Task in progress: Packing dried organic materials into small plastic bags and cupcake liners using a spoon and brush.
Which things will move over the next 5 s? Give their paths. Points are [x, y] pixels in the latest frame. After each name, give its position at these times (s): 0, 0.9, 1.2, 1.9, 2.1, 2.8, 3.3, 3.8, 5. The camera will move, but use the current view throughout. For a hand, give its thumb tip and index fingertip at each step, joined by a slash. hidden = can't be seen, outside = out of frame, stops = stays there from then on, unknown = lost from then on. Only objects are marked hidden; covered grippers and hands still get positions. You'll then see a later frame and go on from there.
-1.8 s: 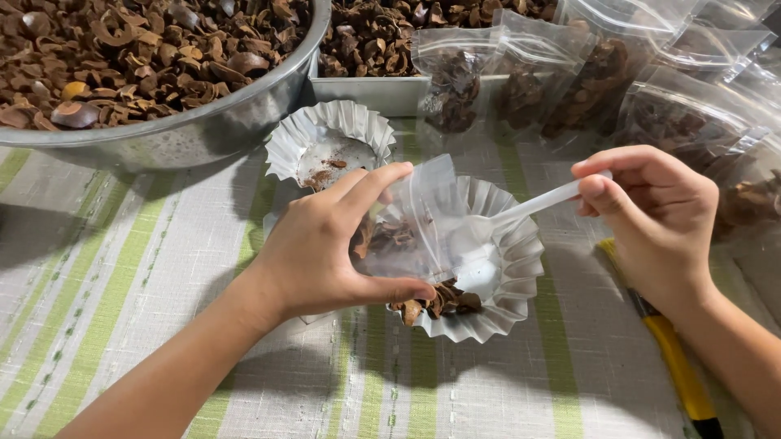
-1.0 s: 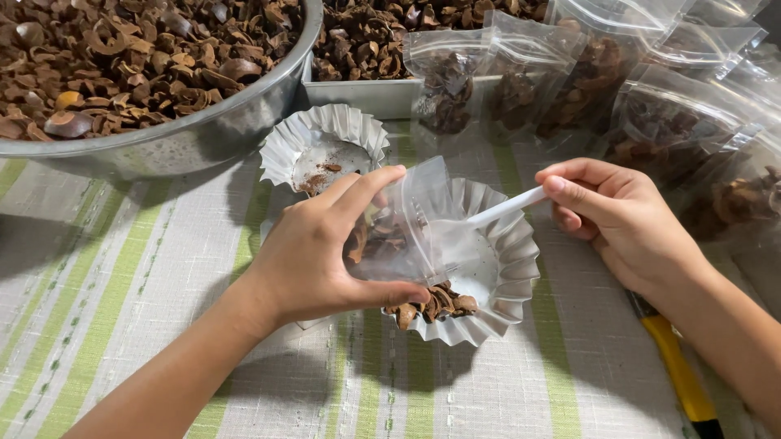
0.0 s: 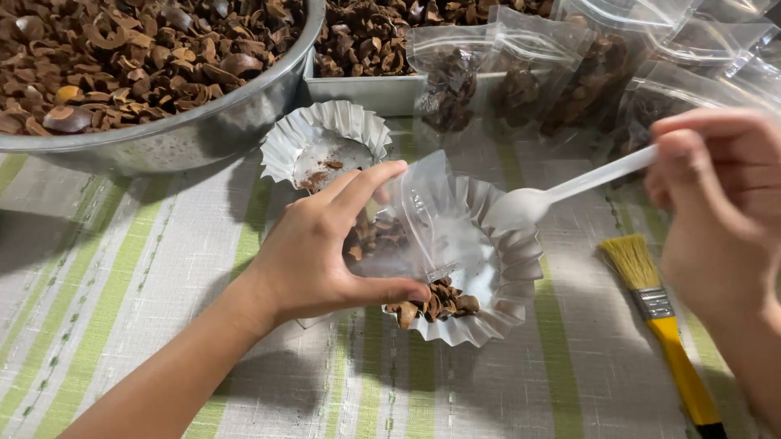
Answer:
white plastic spoon: [588, 180] [502, 215] [560, 198] [595, 198] [535, 252] [531, 218] [513, 243] [514, 216] [541, 213]
right hand: [678, 136]/[668, 134] [555, 185]/[544, 194] [621, 148]/[602, 155] [706, 133]/[673, 150] [582, 182]/[576, 203] [595, 171]/[587, 184] [549, 197]/[552, 205] [571, 175]/[557, 173] [603, 181]/[595, 175]

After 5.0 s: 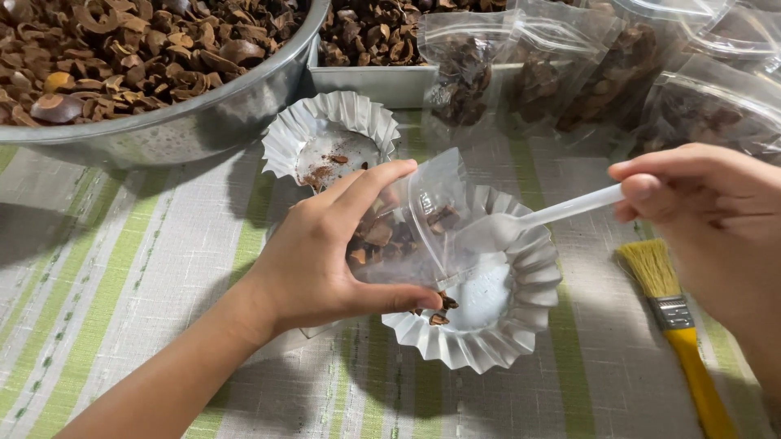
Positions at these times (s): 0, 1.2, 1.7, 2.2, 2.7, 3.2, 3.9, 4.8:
white plastic spoon: [559, 211] [593, 170] [600, 203] [512, 217] [553, 193] [610, 164] [540, 223] [604, 189]
right hand: [628, 179]/[618, 172] [737, 164]/[702, 147] [712, 177]/[693, 174] [563, 198]/[558, 193] [623, 157]/[607, 160] [769, 162]/[741, 155] [595, 184]/[593, 178] [684, 122]/[662, 131]

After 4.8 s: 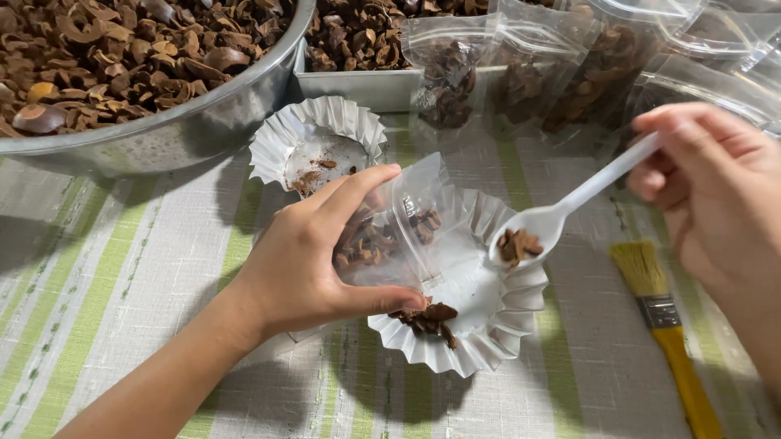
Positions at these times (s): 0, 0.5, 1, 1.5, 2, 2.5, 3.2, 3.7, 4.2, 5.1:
white plastic spoon: [589, 188] [604, 163] [494, 227] [502, 233] [601, 153] [570, 190] [497, 236] [606, 156] [550, 204] [521, 209]
right hand: [664, 121]/[644, 130] [766, 176]/[728, 189] [545, 209]/[546, 205] [552, 195]/[541, 201] [719, 102]/[689, 118] [675, 150]/[656, 150] [552, 197]/[543, 206] [742, 109]/[695, 124] [636, 169]/[624, 171] [585, 165]/[567, 178]

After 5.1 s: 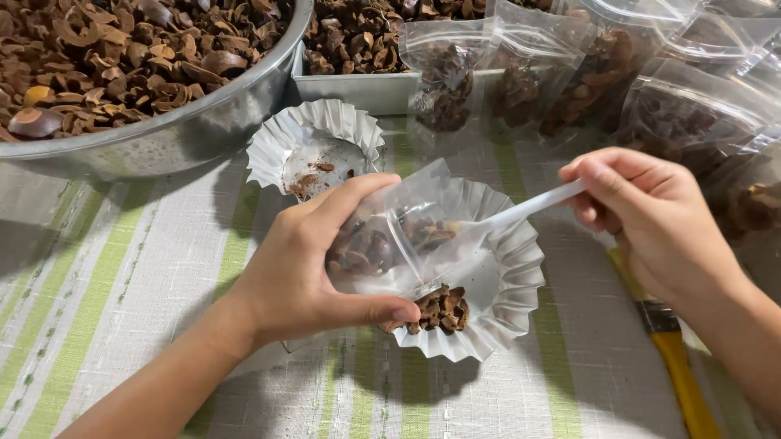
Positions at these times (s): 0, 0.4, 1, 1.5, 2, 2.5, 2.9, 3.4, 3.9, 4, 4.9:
white plastic spoon: [519, 211] [574, 150] [566, 237] [557, 224] [536, 258] [504, 250] [486, 221] [549, 172] [542, 175] [573, 144] [478, 222]
clear zip bag partly filled with dried pieces: [382, 239] [378, 233] [377, 222] [380, 223] [382, 232] [383, 232] [381, 232] [377, 223] [380, 227] [376, 220] [373, 231]
left hand: [410, 319]/[397, 184] [408, 313]/[389, 177] [406, 292]/[383, 178] [410, 295]/[384, 173] [413, 305]/[389, 175] [414, 310]/[390, 173] [413, 313]/[391, 177] [410, 296]/[382, 172] [417, 301]/[386, 173] [413, 297]/[381, 170] [406, 311]/[390, 173]
right hand: [583, 167]/[565, 180] [690, 121]/[661, 131] [688, 169]/[664, 186] [657, 157]/[629, 167] [564, 185]/[559, 205] [545, 205]/[539, 213] [542, 202]/[525, 192] [624, 143]/[609, 139] [673, 186]/[667, 172] [714, 163]/[699, 144] [537, 214]/[526, 208]

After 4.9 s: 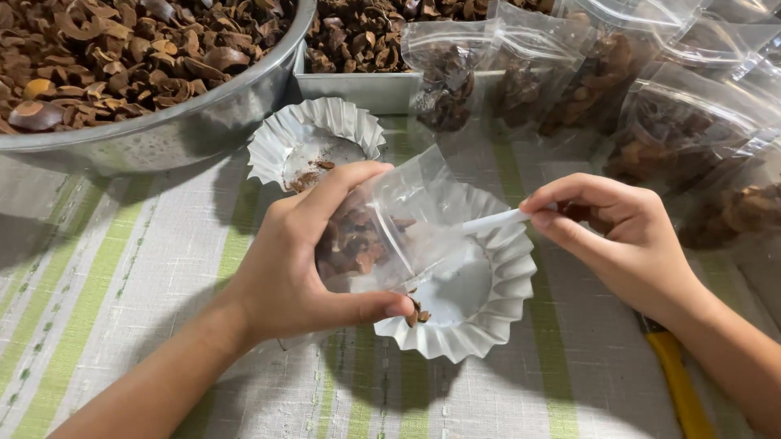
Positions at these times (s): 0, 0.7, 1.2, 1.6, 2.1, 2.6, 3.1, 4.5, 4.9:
white plastic spoon: [478, 226] [483, 243] [575, 171] [608, 170] [473, 255] [491, 265] [524, 233] [503, 207] [491, 217]
clear zip bag partly filled with dried pieces: [376, 234] [378, 228] [384, 249] [377, 242] [373, 240] [368, 228] [372, 237] stops
left hand: [408, 314]/[392, 176] [407, 313]/[391, 174] [416, 337]/[402, 193] [413, 316]/[397, 194] [414, 308]/[398, 192] [408, 291]/[379, 191] [414, 304]/[385, 190] [414, 310]/[389, 192] [411, 319]/[390, 190]
right hand: [537, 219]/[526, 212] [537, 212]/[523, 211] [678, 146]/[664, 133] [721, 143]/[705, 137] [531, 231]/[516, 236] [548, 221]/[522, 235] [588, 189]/[565, 196] [574, 186]/[546, 183] [564, 196]/[538, 195]

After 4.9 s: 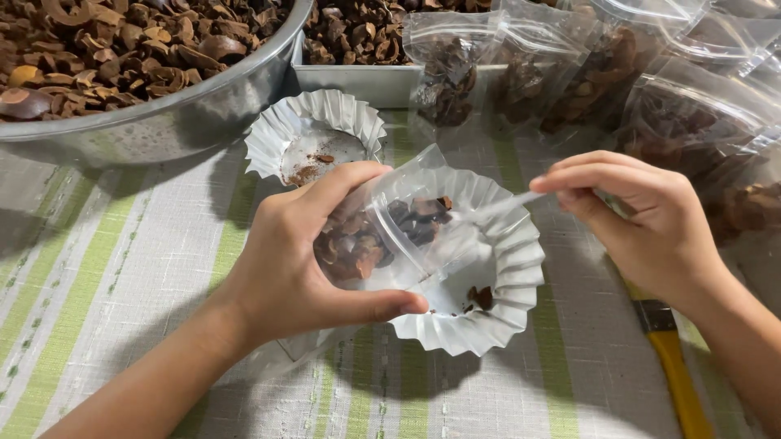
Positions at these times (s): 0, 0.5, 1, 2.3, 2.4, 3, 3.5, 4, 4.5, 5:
white plastic spoon: [494, 211] [511, 227] [519, 250] [519, 269] [532, 252] [613, 167] [660, 197] [535, 215] [546, 218] [515, 248]
clear zip bag partly filled with dried pieces: [376, 232] [377, 235] [378, 234] [386, 242] [383, 238] [390, 242] [392, 250] [398, 255] [395, 250] [388, 239]
left hand: [417, 314]/[394, 182] [416, 329]/[392, 175] [420, 304]/[391, 177] [434, 306]/[381, 146] [431, 311]/[386, 153] [432, 324]/[407, 177] [434, 328]/[408, 179] [437, 348]/[409, 178] [435, 340]/[408, 177] [438, 307]/[395, 179]
right hand: [569, 191]/[543, 189] [585, 197]/[568, 203] [598, 202]/[561, 218] [574, 220]/[539, 248] [594, 202]/[558, 223] [753, 139]/[735, 127] outside/[749, 135] [599, 183]/[599, 172] [604, 159]/[601, 154] [573, 185]/[568, 182]

